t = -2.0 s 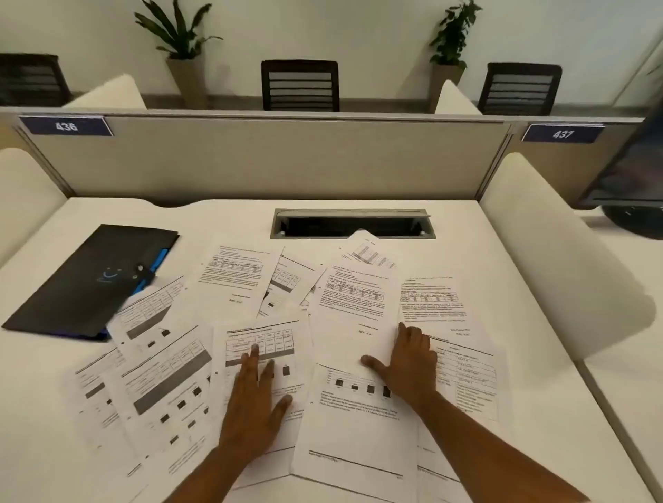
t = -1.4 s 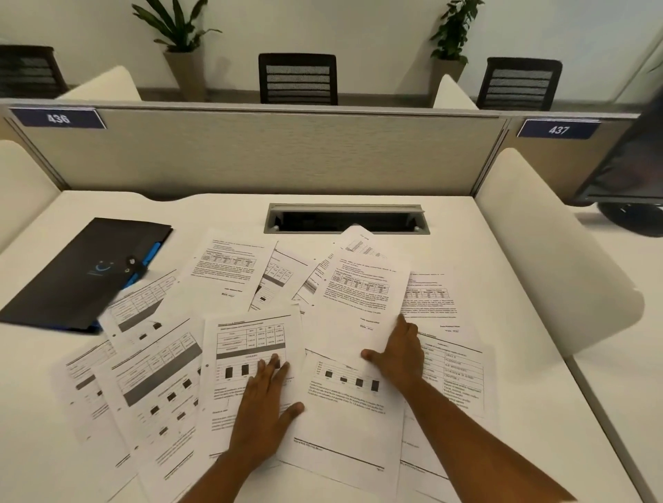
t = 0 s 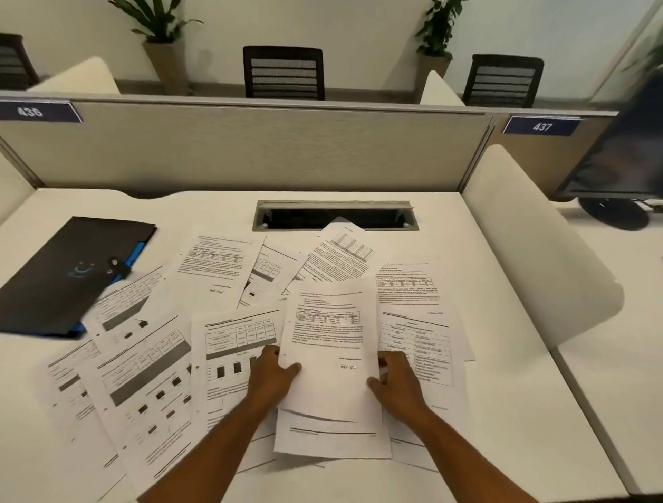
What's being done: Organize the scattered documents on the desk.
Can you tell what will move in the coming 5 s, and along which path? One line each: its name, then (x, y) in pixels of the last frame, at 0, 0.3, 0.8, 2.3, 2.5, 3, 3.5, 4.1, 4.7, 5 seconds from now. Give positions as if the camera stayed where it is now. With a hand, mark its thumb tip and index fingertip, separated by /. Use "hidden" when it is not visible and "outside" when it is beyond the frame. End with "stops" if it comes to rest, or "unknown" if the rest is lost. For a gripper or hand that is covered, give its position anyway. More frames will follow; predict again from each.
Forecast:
printed letter with small table: (330, 347) (330, 349) (325, 358) (370, 371) (379, 356) (380, 316) (349, 320) (343, 323) (346, 364) (331, 372)
report sheet with five-bar chart: (331, 436) (328, 439) (350, 458) (375, 477) (397, 478) hidden hidden hidden hidden hidden
left hand: (300, 363)/(283, 351) (286, 365)/(277, 342) (284, 382)/(283, 348) (341, 364)/(328, 336) (328, 342)/(313, 318) (341, 312)/(337, 296) (307, 297)/(290, 277) (293, 328)/(288, 313) (229, 382)/(199, 376) (243, 390)/(194, 375)
right hand: (368, 379)/(375, 357) (389, 360)/(411, 344) (395, 365)/(436, 349) (397, 373)/(399, 359) (403, 356)/(403, 337) (408, 319)/(413, 303) (381, 301)/(407, 280) (377, 317)/(390, 300) (381, 367)/(376, 353) (368, 375)/(364, 362)

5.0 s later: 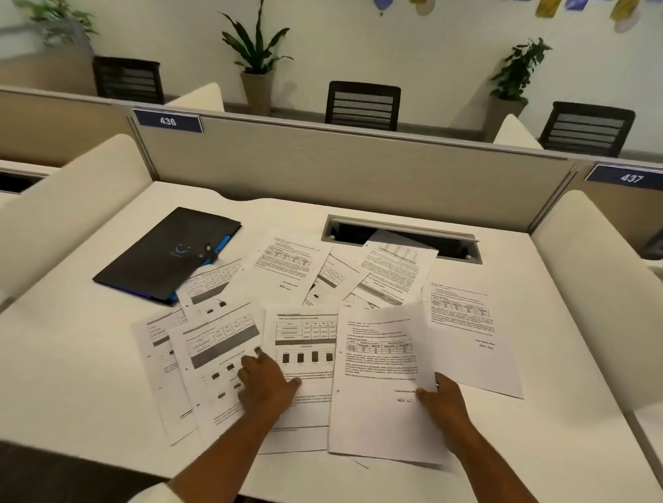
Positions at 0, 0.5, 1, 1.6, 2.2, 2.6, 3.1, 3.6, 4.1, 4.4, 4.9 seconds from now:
printed letter with small table: (383, 382) (368, 383) (328, 362) (326, 365) (334, 353) (335, 350) (334, 346) (340, 341) (335, 319) hidden hidden
report sheet with table and bar chart: (298, 375) (291, 371) (235, 368) (230, 349) (251, 319) (260, 319) (260, 315) (239, 302) (272, 344) (289, 354) (306, 324)
report sheet with two bar charts: (215, 365) (215, 365) (187, 335) hidden hidden hidden hidden hidden hidden hidden hidden
printed letter with small table: (280, 270) (280, 270) (280, 270) (280, 270) (280, 270) (280, 270) (286, 237) (253, 212) (288, 261) (300, 271) (302, 219)
left hand: (302, 379)/(261, 356) (277, 368)/(262, 368) (199, 365)/(182, 365) (200, 340)/(190, 328) (232, 292)/(226, 288) (244, 296)/(235, 280) (244, 288)/(238, 279) (210, 279)/(207, 272) (244, 321)/(242, 311) (260, 339)/(258, 319) (267, 301)/(273, 288)
right hand: (421, 392)/(417, 379) (403, 396)/(405, 380) (365, 371)/(370, 353) (357, 374)/(366, 363) (361, 367)/(371, 357) (360, 363)/(374, 354) (358, 357)/(373, 349) (365, 360)/(373, 350) (325, 359)/(326, 347) (316, 347)/(326, 346) (337, 333)/(352, 315)

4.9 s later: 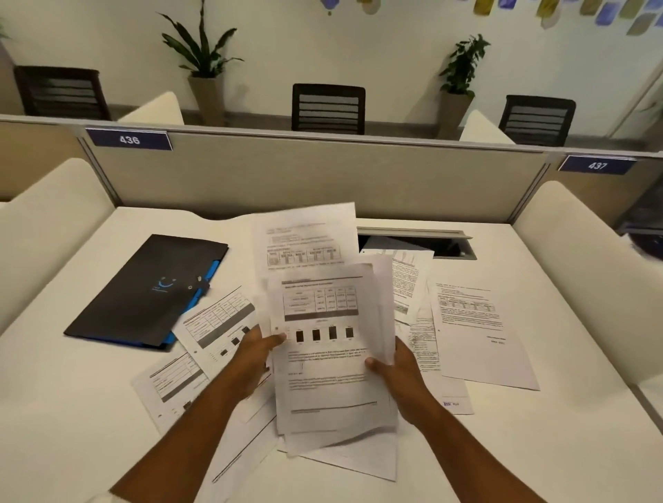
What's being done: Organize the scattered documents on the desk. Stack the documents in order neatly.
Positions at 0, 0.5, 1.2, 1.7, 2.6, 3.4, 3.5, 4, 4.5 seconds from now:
report sheet with table and bar chart: (327, 351) (355, 324) (353, 343) (365, 331) (358, 331) (361, 323) (357, 334) (367, 344) (340, 342)
left hand: (285, 334)/(288, 319) (325, 312)/(313, 296) (321, 323)/(311, 314) (336, 325)/(318, 315) (331, 331)/(322, 315) (329, 330)/(322, 317) (331, 341)/(326, 335) (323, 355)/(317, 348) (307, 329)/(295, 317)
right hand: (365, 357)/(375, 335) (377, 320)/(392, 302) (378, 316)/(393, 303) (371, 327)/(394, 301) (378, 330)/(388, 318) (382, 334)/(386, 324) (376, 349)/(381, 336) (385, 351)/(383, 342) (366, 352)/(373, 335)

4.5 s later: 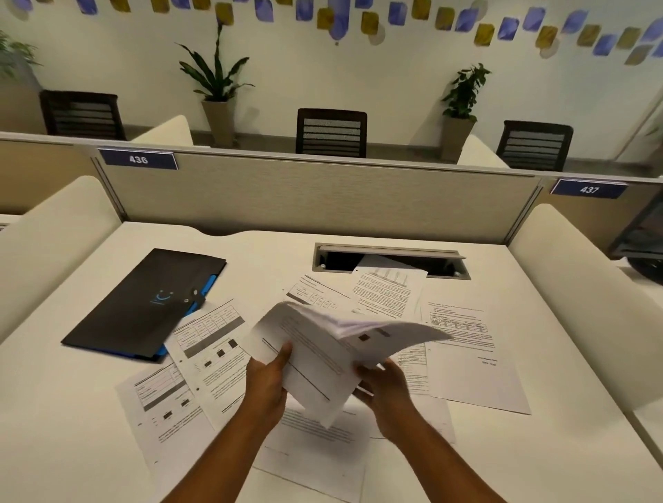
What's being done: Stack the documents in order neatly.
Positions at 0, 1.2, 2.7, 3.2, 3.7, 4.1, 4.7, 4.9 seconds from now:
report sheet with table and bar chart: (326, 358) (327, 365) (361, 409) (357, 420) (375, 412) (371, 412) hidden hidden
report sheet with table and bar chart: (212, 358) (212, 358) (212, 358) (212, 358) (212, 358) (212, 358) (212, 358) (238, 335)
report sheet with table and bar chart: (316, 444) (316, 444) (316, 444) (308, 387) (301, 393) (287, 381) (338, 389) (341, 387)
left hand: (293, 344)/(283, 331) (280, 369)/(269, 362) (266, 408)/(250, 395) (290, 415)/(272, 391) (252, 389)/(250, 383) (238, 386)/(235, 379) (291, 380)/(285, 383) (252, 381)/(198, 381)
right hand: (351, 369)/(360, 351) (366, 374)/(377, 360) (396, 414)/(398, 396) (394, 424)/(392, 407) (411, 412)/(410, 393) (397, 401)/(398, 384) (369, 402)/(380, 378) (374, 397)/(384, 374)

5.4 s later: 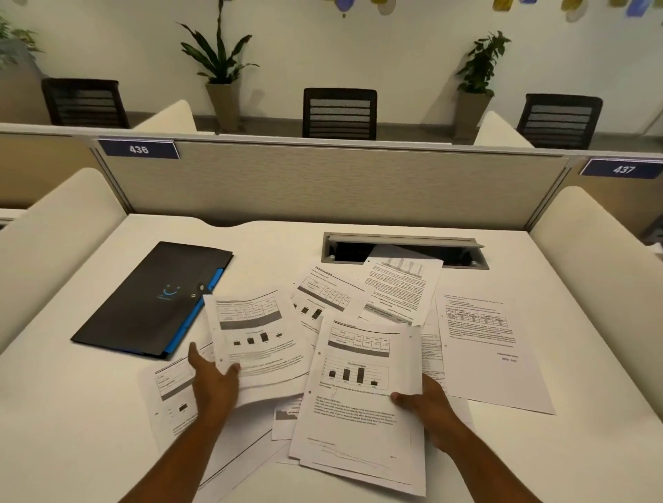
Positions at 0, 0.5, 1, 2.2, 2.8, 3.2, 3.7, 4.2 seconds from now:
report sheet with table and bar chart: (257, 345) (286, 354) (356, 436) (384, 381) (388, 405) (390, 402) (401, 397) (394, 387)
report sheet with table and bar chart: (174, 407) (174, 407) (174, 407) (174, 407) (200, 421) (217, 421) (252, 343) (265, 319)
report sheet with table and bar chart: (321, 299) (321, 299) (321, 299) (321, 299) (321, 299) (321, 299) (321, 299) (327, 313)
report sheet with table and bar chart: (359, 396) (364, 410) hidden hidden hidden hidden hidden hidden
left hand: (240, 369)/(198, 346) (257, 361)/(245, 344) (318, 411)/(312, 388) (307, 391)/(294, 367) (210, 432)/(152, 434) (209, 435)/(191, 431) (219, 337)/(201, 330) (245, 305)/(235, 303)
right hand: (388, 397)/(397, 374) (390, 400)/(397, 376) (372, 395)/(382, 372) (394, 375)/(401, 364) (407, 408)/(418, 397) (407, 408)/(416, 397) (412, 409)/(418, 396) (413, 407)/(420, 397)

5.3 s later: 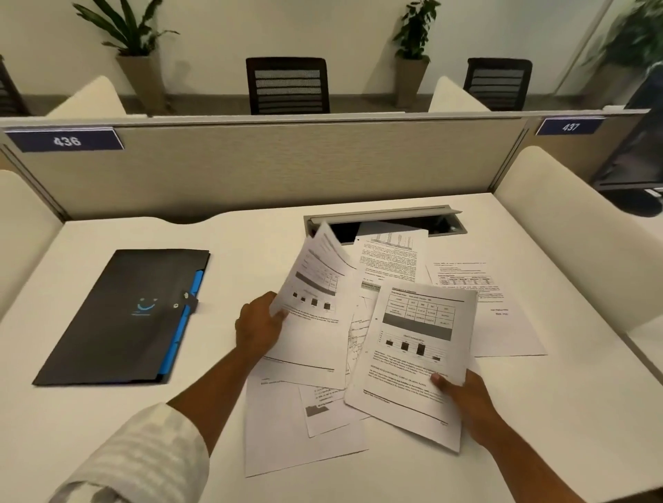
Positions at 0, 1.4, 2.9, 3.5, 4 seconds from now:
report sheet with table and bar chart: (412, 361) (533, 376) stops
report sheet with table and bar chart: (311, 316) (332, 346) (372, 416) (334, 325) (313, 345)
report sheet with table and bar chart: (340, 254) (318, 242) hidden hidden hidden
left hand: (284, 309)/(279, 300) (290, 348)/(274, 334) (326, 396)/(308, 375) (276, 331)/(242, 312) (274, 370)/(250, 355)
right hand: (431, 376)/(433, 365) (400, 352)/(395, 344) (379, 382)/(376, 359) (354, 322)/(370, 294) (344, 339)/(347, 315)

